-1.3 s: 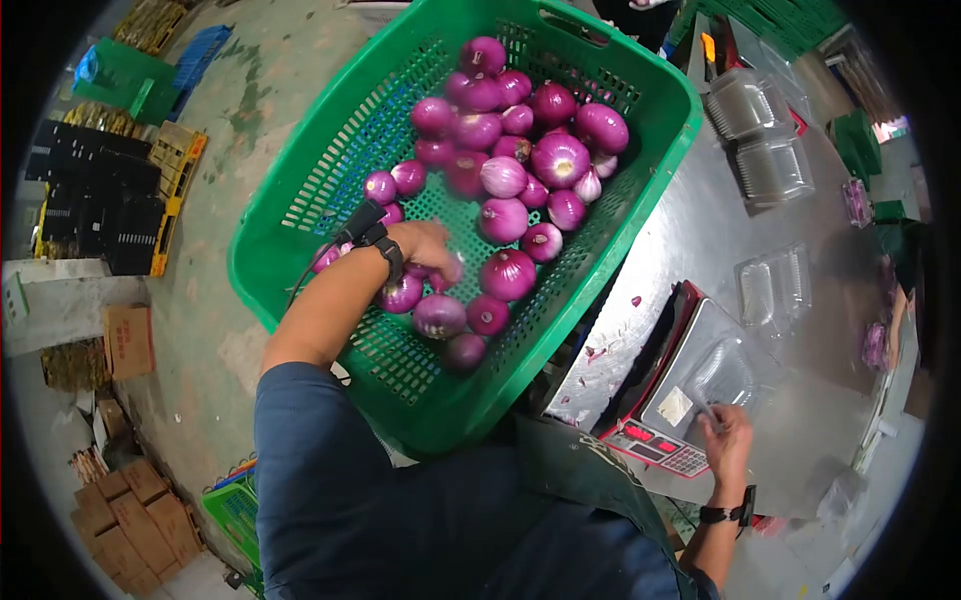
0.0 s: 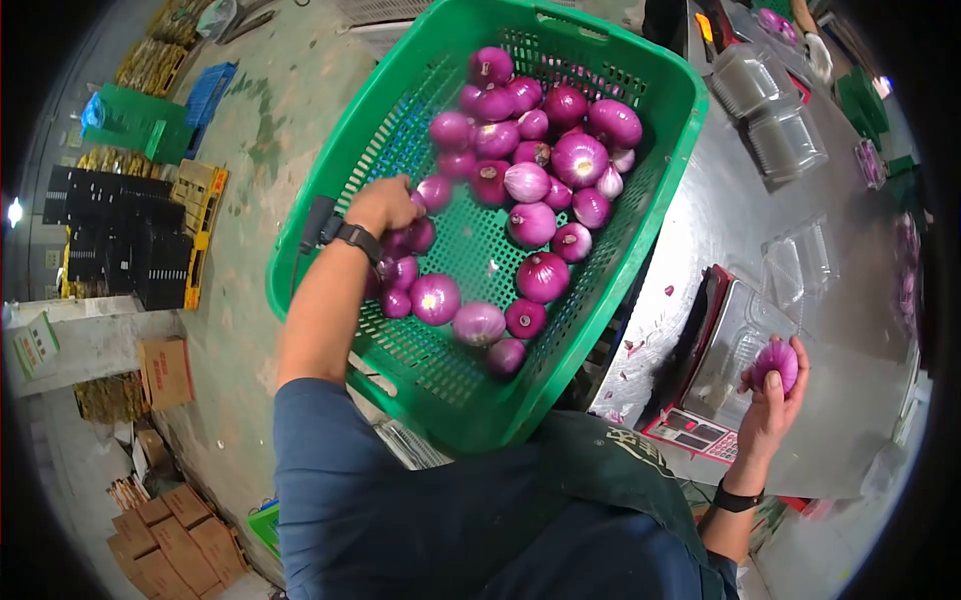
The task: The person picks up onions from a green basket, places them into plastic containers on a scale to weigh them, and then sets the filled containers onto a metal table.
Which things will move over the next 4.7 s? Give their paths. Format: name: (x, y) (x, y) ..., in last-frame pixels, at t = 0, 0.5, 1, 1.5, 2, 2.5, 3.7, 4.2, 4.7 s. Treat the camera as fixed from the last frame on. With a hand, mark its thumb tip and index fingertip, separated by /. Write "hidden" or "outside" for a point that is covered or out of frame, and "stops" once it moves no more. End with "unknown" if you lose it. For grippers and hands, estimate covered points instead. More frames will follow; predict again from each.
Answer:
clear plastic clamshell container: (746, 357) (746, 357) (746, 357) (746, 357) (746, 357) (755, 361) (791, 431) (899, 391) (899, 391)
peeled red onion: (775, 364) (809, 401) (798, 404) (785, 405) (778, 412) (776, 411) (784, 445) hidden hidden
pair of peeled red onions: (413, 222) (416, 182) (646, 409) (784, 386) (769, 388) (765, 389) (782, 419) hidden hidden
left hand: (419, 208)/(404, 183) (440, 154)/(436, 142) (713, 409)/(716, 341) (821, 397)/(811, 355) (779, 399)/(797, 369) (721, 397)/(714, 380) (759, 451)/(757, 434) (749, 487)/(750, 473) (664, 516)/(657, 512)
right hand: (775, 372)/(792, 337) (796, 401)/(822, 382) (783, 418)/(816, 393) (778, 425)/(807, 401) (798, 419)/(813, 405) (817, 343)/(815, 329) (801, 448)/(802, 423) (860, 423)/(861, 414) (678, 543)/(677, 535)

